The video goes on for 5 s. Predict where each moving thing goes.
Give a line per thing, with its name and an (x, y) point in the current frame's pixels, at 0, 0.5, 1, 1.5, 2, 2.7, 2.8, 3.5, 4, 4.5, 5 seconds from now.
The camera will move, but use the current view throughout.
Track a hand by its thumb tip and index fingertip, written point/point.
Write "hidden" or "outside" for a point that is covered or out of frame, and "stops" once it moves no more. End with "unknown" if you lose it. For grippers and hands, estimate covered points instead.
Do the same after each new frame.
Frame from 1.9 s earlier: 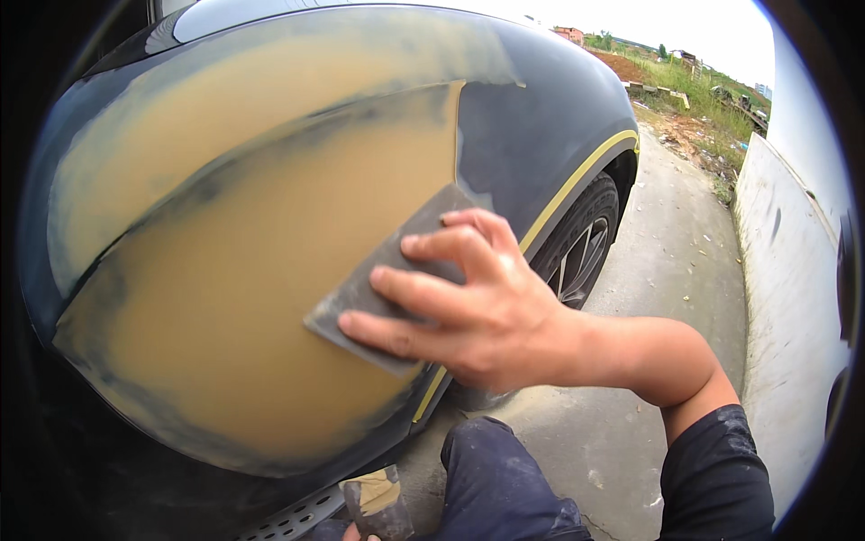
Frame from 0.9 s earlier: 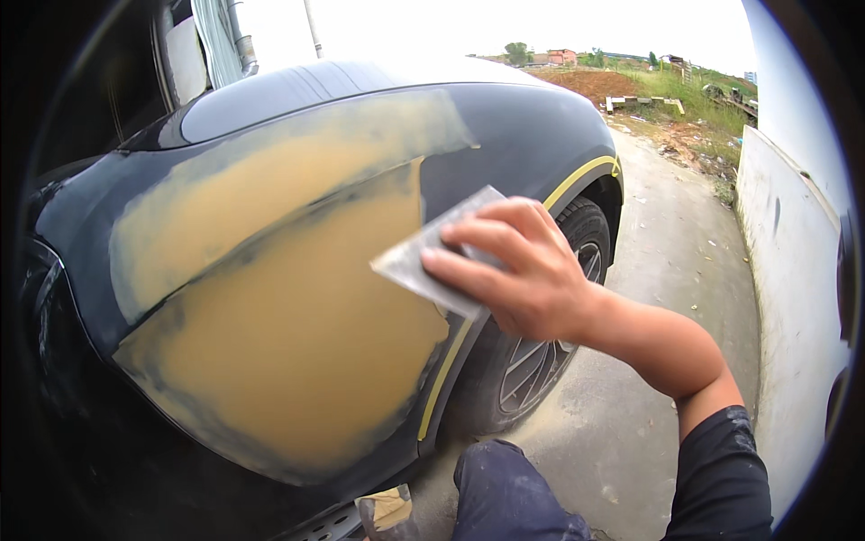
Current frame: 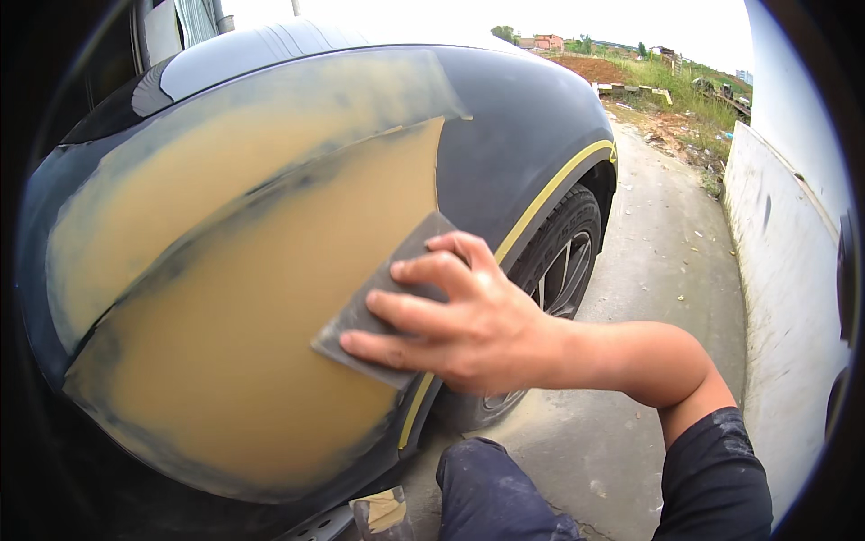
wide metal putty spreader: (399, 300) (459, 346) (435, 177) (412, 168) (459, 303) (477, 161) (449, 157) (442, 234) (494, 278) (672, 251) (534, 439)
dark metal spreader with lump of putty: (383, 515) (386, 522) (391, 517) (390, 509) (402, 506) (409, 510) (409, 510) (412, 495) (425, 497) (469, 479) (471, 472)
left hand: outside/(380, 534) outside/(380, 540) outside/(385, 538) outside/(385, 530) outside/(395, 525) outside/(403, 534) outside/(404, 533) (407, 539)/(404, 517) outside/(415, 522) (455, 503)/(451, 479) (456, 490)/(449, 468)
right hand: (422, 348)/(363, 336) (469, 384)/(427, 389) (458, 215)/(402, 180) (429, 214)/(375, 181) (474, 350)/(431, 346) (500, 192)/(452, 161) (480, 189)/(423, 157) (470, 278)/(415, 262) (507, 317)/(468, 319) (663, 281)/(668, 235) (556, 435)/(526, 433)

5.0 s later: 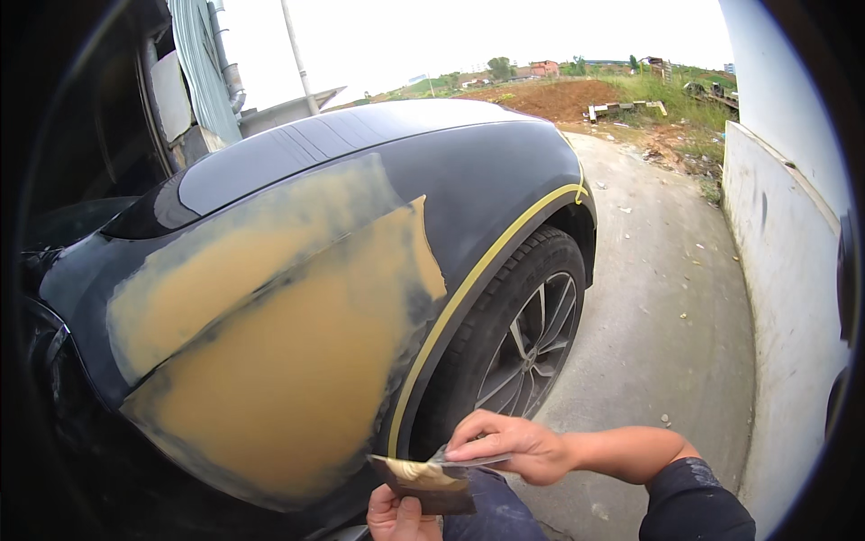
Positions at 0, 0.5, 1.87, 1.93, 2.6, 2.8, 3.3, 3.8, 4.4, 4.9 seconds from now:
wide metal putty spreader: (466, 460) (477, 426) (455, 298) (458, 301) (526, 405) (466, 418) (439, 200) (491, 259) (439, 220) (395, 244)
dark metal spreader with lump of putty: (424, 486) (432, 478) (433, 490) (434, 490) (469, 470) (420, 481) (424, 493) (439, 491) (375, 478) (385, 499)
left hand: (413, 500)/(406, 481) (424, 501)/(418, 481) (421, 513)/(421, 498) (421, 513)/(421, 499) (457, 494)/(452, 475) (424, 500)/(414, 479) (420, 513)/(415, 495) (431, 510)/(425, 491) (373, 500)/(362, 477) (380, 518)/(372, 499)
right hand: (492, 459)/(453, 453) (500, 413)/(481, 403) (476, 332)/(435, 330) (479, 333)/(439, 332) (536, 410)/(503, 385) (513, 407)/(470, 402) (466, 209)/(435, 200) (502, 287)/(470, 281) (472, 238)/(439, 218) (400, 266)/(368, 253)

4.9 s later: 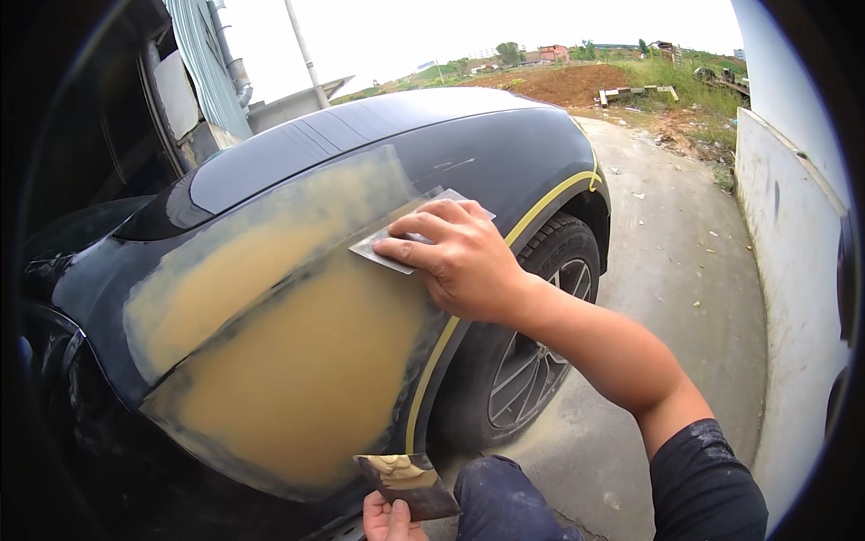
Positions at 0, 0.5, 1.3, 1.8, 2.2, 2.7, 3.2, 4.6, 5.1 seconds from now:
wide metal putty spreader: (416, 233) (395, 248) (326, 287) (310, 313) (228, 369) outside (209, 411) (266, 462) (313, 489)
dark metal spreader with lump of putty: (407, 486) (409, 494) (400, 509) (388, 519) (391, 538) outside outside outside outside
left hand: (401, 505)/(394, 486) (403, 511)/(397, 495) (393, 527)/(389, 511) (384, 536)/(379, 521) outside/(376, 540) outside outside outside outside
right hand: (422, 255)/(390, 242) (397, 276)/(365, 262) (335, 319)/(289, 302) (324, 338)/(278, 322) (264, 392)/(211, 381) (354, 533)/(327, 531) (209, 412)/(204, 387) (278, 460)/(260, 446) (332, 487)/(319, 481)

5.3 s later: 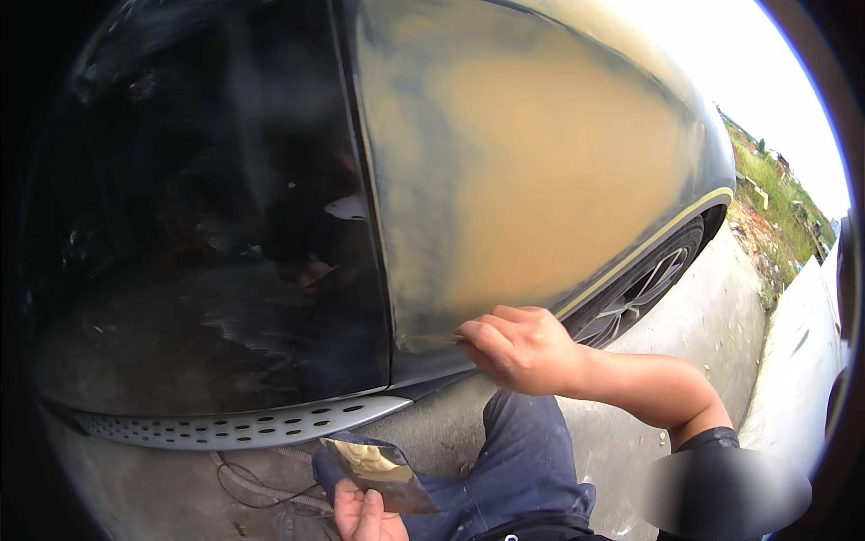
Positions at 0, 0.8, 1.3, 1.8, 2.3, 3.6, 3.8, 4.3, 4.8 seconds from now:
wide metal putty spreader: (439, 344) (510, 443) (594, 383) (617, 378) (567, 407) (654, 348) (770, 123) hidden hidden
dark metal spreader with lump of putty: (380, 475) (406, 417) (487, 380) (510, 384) (503, 398) (462, 468) (774, 357) hidden hidden
left hand: (373, 498)/(368, 475) (410, 455)/(410, 439) (480, 422)/(472, 406) (503, 416)/(493, 393) (498, 438)/(490, 407) (451, 512)/(430, 484) (814, 422)/(749, 335) unknown
right hand: (472, 347)/(472, 334) (509, 479)/(504, 468) (607, 371)/(599, 361) (630, 372)/(625, 354) (586, 395)/(574, 373) (662, 331)/(646, 319) (783, 141)/(762, 117) unknown

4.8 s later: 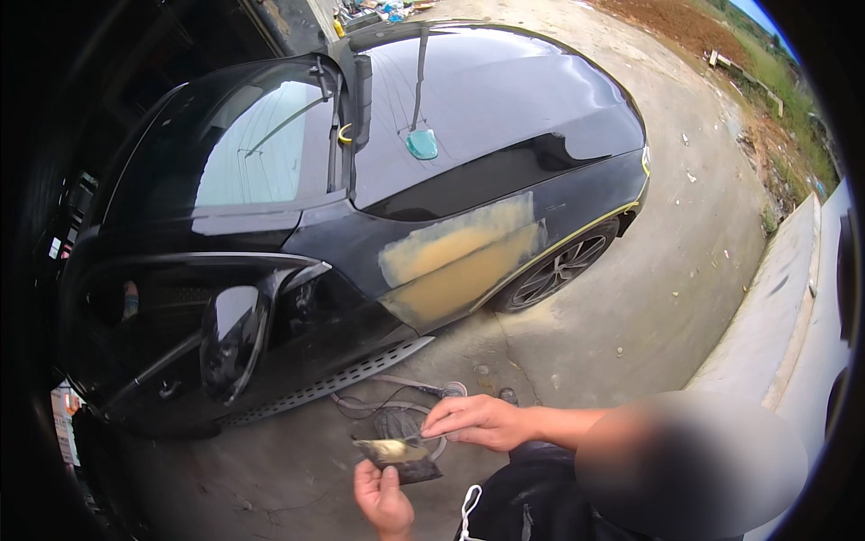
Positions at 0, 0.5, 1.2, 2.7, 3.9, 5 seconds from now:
wide metal putty spreader: (435, 436) outside outside outside (110, 459) (115, 368)
dark metal spreader with lump of putty: (397, 458) outside outside outside (105, 463) (94, 358)
left hand: (390, 468)/(382, 453) outside outside outside (105, 464)/(105, 462) (92, 358)/(94, 357)
right hand: (452, 434)/(427, 430) outside/(359, 537) outside outside (109, 458)/(109, 457) (116, 366)/(116, 364)

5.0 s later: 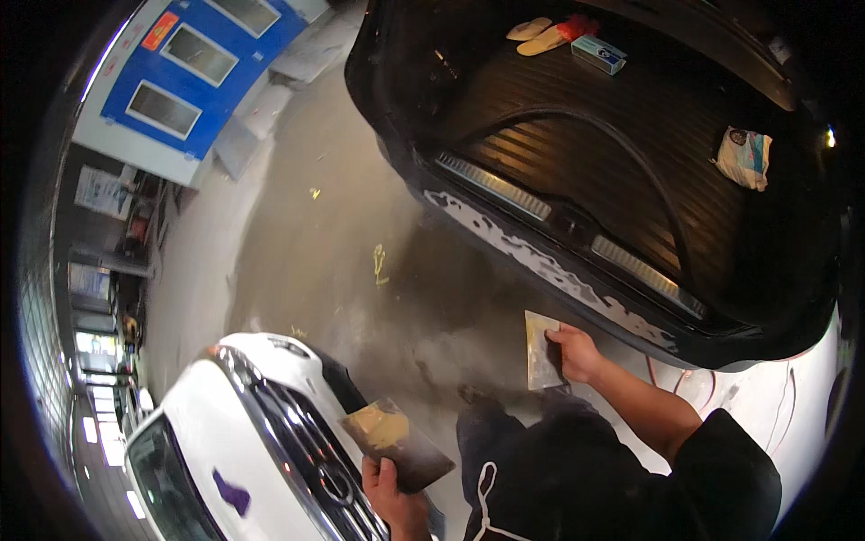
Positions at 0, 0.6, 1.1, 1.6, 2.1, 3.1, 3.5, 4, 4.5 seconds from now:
wide metal putty spreader: (545, 350) (470, 237) (394, 207) (433, 198) (435, 197) (433, 199) (428, 213) (437, 199) (440, 214)
dark metal spreader with lump of putty: (396, 445) (349, 257) (337, 236) (332, 222) stops
left hand: (384, 463)/(386, 443) (339, 260)/(344, 258) (330, 233)/(333, 237) (325, 220)/(328, 224) stops
right hand: (552, 333)/(540, 328) (484, 225)/(481, 218) (397, 200)/(400, 202) (423, 212)/(423, 190) (423, 208)/(424, 188) (419, 210)/(421, 191) (420, 226)/(424, 206) (423, 210)/(426, 192) (430, 225)/(432, 204)

